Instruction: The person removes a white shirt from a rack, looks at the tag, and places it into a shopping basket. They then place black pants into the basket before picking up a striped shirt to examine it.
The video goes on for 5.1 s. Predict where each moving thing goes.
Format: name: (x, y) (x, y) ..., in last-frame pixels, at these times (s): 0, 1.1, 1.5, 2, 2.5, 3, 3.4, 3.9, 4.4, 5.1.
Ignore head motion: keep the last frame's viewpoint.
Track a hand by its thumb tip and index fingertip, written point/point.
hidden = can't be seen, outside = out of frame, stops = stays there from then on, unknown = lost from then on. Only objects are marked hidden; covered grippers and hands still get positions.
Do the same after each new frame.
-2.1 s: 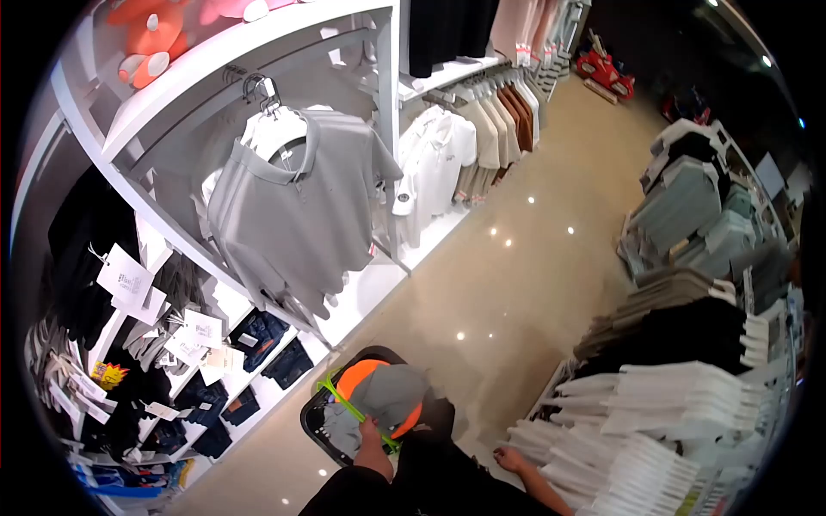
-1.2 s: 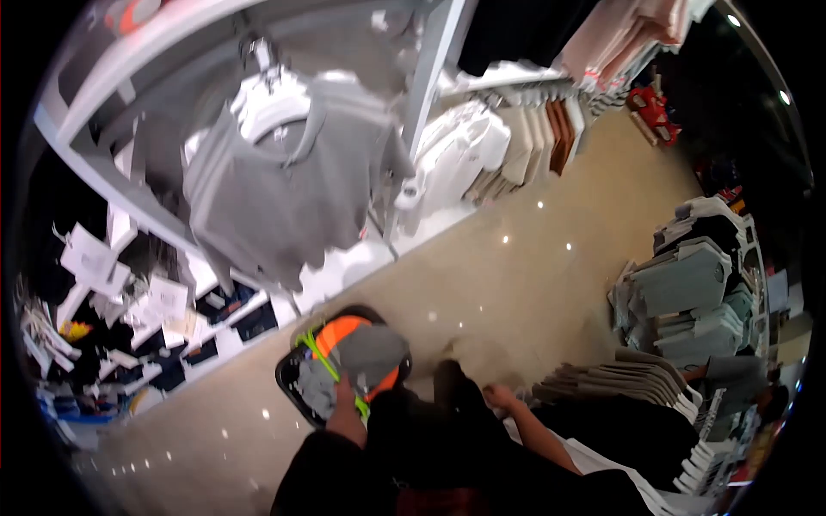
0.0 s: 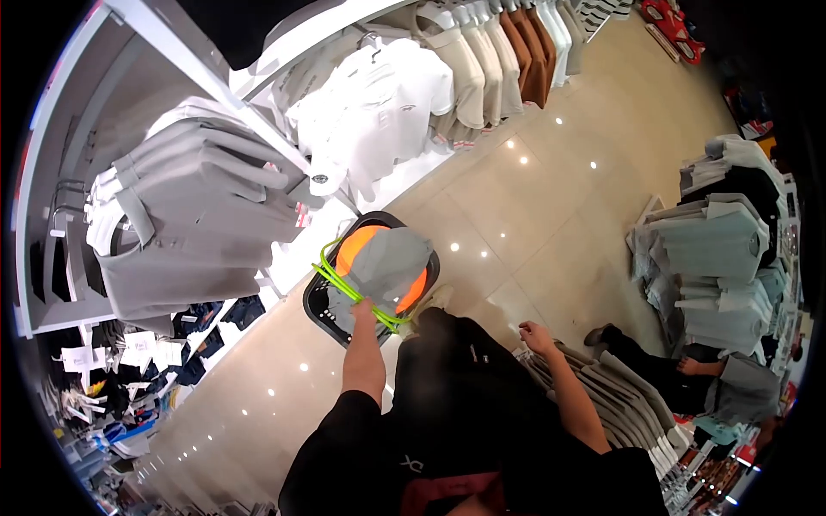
black shopping basket with green handles: (372, 280) (413, 258) stops
white polo shirt on a hanger: (377, 114) (377, 114) (377, 114) (377, 114) (377, 114) (377, 114) (371, 122) (404, 114) (434, 135) (421, 153)
left hand: (366, 296)/(365, 298) (381, 312)/(371, 311) (416, 350)/(411, 349) (456, 405)/(449, 392) (471, 371)/(463, 365) (504, 348)/(494, 345) (522, 334)/(513, 333) (511, 335)/(504, 334) (486, 317)/(481, 311) (477, 121)/(480, 102)
right hand: (522, 331)/(523, 326) (508, 233)/(507, 230) (482, 222)/(481, 218) (494, 242)/(490, 239) (461, 164)/(460, 161) (409, 73)/(404, 57) (404, 84)/(401, 73) (431, 72)/(422, 67) (495, 89)/(480, 83) (491, 80)/(471, 71)

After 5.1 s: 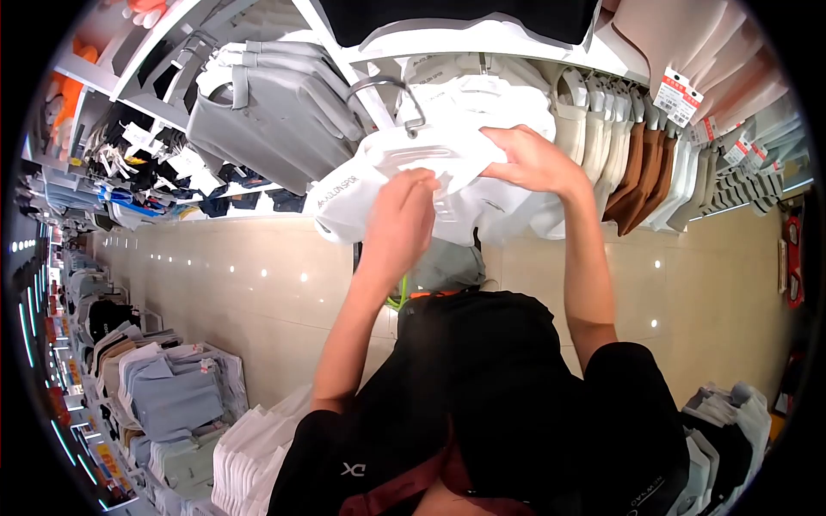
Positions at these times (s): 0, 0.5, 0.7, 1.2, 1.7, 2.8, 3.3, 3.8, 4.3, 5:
white polo shirt on a hanger: (445, 191) (434, 190) (445, 199) (432, 223) (442, 214) (443, 217) (433, 228) (453, 213) stops
left hand: (425, 194)/(436, 181) (430, 188)/(429, 169) (444, 185)/(445, 177) (378, 169)/(378, 166) (431, 200)/(436, 189) (398, 207)/(398, 202) (351, 210)/(353, 200) (381, 210)/(380, 193) (386, 214)/(383, 193) (383, 208)/(379, 187)
right hand: (481, 168)/(479, 151) (461, 183)/(466, 166) (475, 184)/(470, 168) (467, 191)/(453, 175) (483, 185)/(479, 174) (480, 200)/(471, 184) (472, 214)/(465, 202) (483, 198)/(472, 183) (485, 197)/(474, 182) (487, 192)/(475, 177)

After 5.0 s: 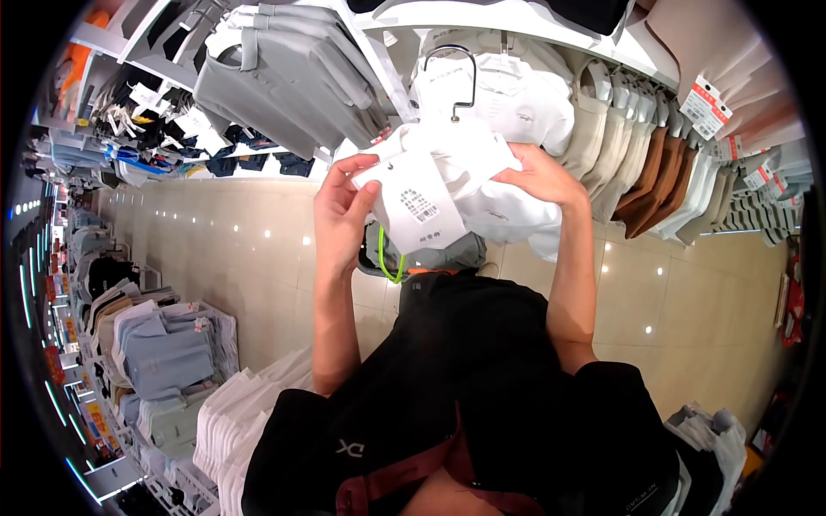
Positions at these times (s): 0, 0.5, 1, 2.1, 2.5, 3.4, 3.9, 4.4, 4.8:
white polo shirt on a hanger: (457, 188) (453, 193) (457, 197) (483, 218) (465, 210) (459, 161) (490, 149) (490, 156) (488, 174)
left hand: (378, 182)/(376, 160) (417, 131)/(434, 124) (417, 141)/(444, 116) (445, 193)/(458, 177) (424, 195)/(416, 178) (419, 130)/(423, 115) (447, 118)/(440, 111) (441, 127)/(441, 123) (463, 151)/(456, 142)
right hand: (494, 176)/(483, 159) (490, 176)/(478, 158) (489, 183)/(478, 163) (538, 207)/(540, 169) (536, 192)/(526, 146) (550, 150)/(553, 129) (565, 141)/(575, 125) (563, 141)/(571, 125) (571, 164)/(584, 148)

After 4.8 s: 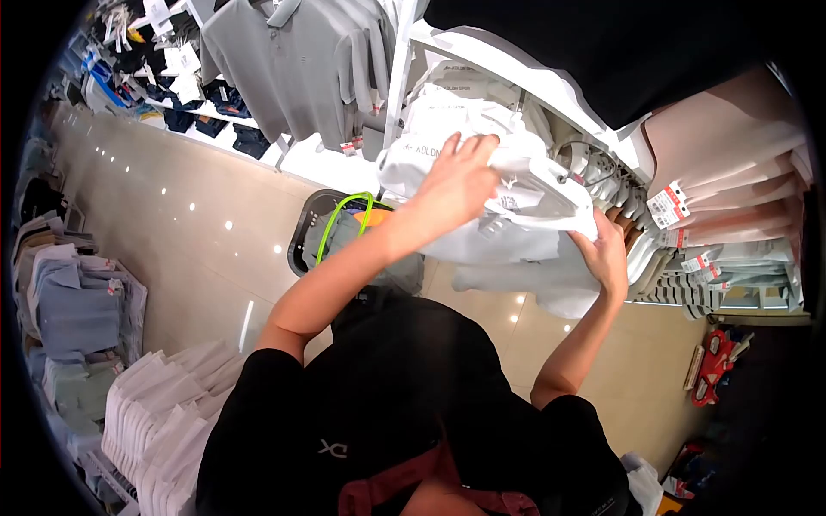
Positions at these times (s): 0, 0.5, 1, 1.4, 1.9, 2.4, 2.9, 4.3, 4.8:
black shopping basket with green handles: (348, 237) (348, 237) (348, 237) (348, 237) (348, 237) (348, 237) (348, 237) (237, 229) (206, 213)
white polo shirt on a hanger: (503, 219) (513, 211) (504, 204) (508, 220) (507, 216) (491, 201) (485, 172) (456, 167) (456, 167)
left hand: (492, 193)/(487, 184) (507, 188)/(507, 162) (515, 212)/(530, 190) (516, 204)/(523, 182) (475, 200)/(479, 193) (447, 227)/(479, 208) (289, 310)/(300, 294) (198, 345)/(204, 337) (176, 334)/(181, 327)
right hand: (571, 230)/(583, 220) (589, 224)/(594, 209) (583, 224)/(589, 209) (578, 224)/(586, 215) (567, 225)/(579, 215) (556, 192)/(559, 184) (528, 148)/(530, 144) (300, 242)/(299, 244) (282, 233)/(281, 234)

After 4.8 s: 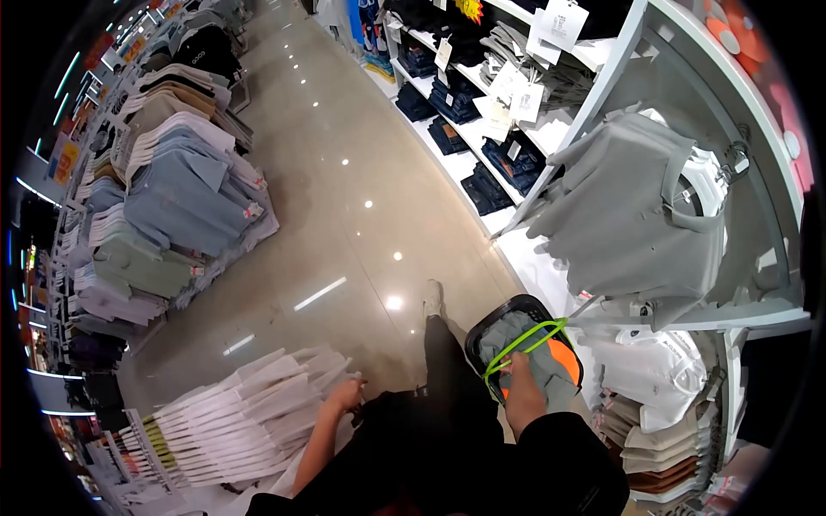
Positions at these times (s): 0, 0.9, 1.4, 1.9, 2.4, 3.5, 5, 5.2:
black shopping basket with green handles: (523, 353) (517, 302) (484, 262) (443, 236) (425, 212) (363, 127) (365, 90) (360, 84)
left hand: (359, 388)/(366, 381) (309, 279)/(317, 277) (281, 228)/(293, 227) (257, 214)/(266, 215) (265, 182)/(272, 184) (251, 107)/(255, 109) (269, 64)/(272, 67) (275, 54)/(277, 56)
right hand: (514, 354)/(511, 353) (495, 324)/(494, 329) (476, 287)/(476, 288) (459, 254)/(460, 254) (444, 230)/(450, 234) (387, 133)/(388, 135) (360, 93)/(366, 96) (354, 86)/(356, 90)

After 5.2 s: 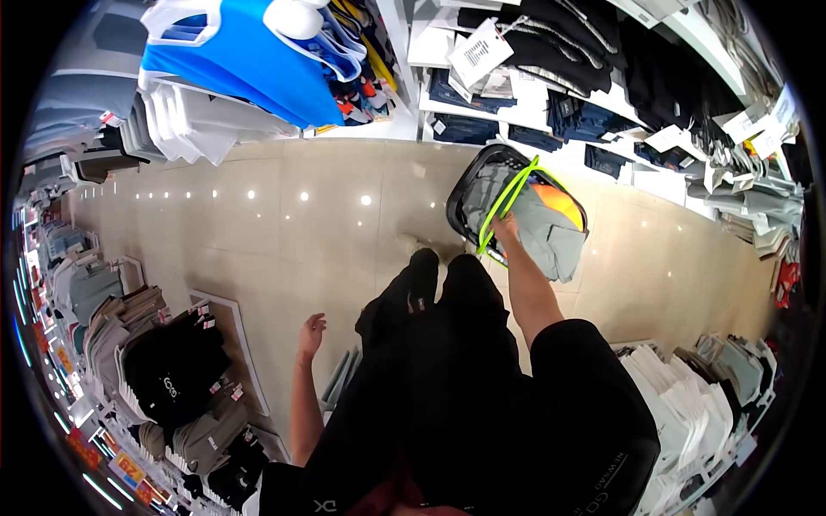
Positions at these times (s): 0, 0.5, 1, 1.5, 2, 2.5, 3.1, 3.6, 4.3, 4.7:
black shopping basket with green handles: (518, 210) (500, 218) (503, 215) (494, 213) (480, 202) (469, 201) stops
black pants: (568, 36) (568, 36) (568, 36) (568, 36) (568, 36) (568, 36) (567, 13) (560, 11) (601, 168) (617, 222)
left hand: (321, 321)/(324, 315) (363, 337)/(367, 332) (397, 322)/(396, 316) (377, 345)/(377, 341) (367, 326)/(370, 321) (383, 323)/(387, 317) (397, 330)/(398, 322) (382, 298)/(384, 290) (581, 134)/(606, 132) (604, 159)/(625, 158)
right hand: (495, 215)/(501, 215) (493, 243)/(500, 241) (492, 225)/(490, 225) (456, 211)/(469, 212) (464, 212)/(469, 217) (582, 198)/(590, 191) (601, 4)/(612, 17) outside (630, 294)/(628, 259) (636, 344)/(636, 321)

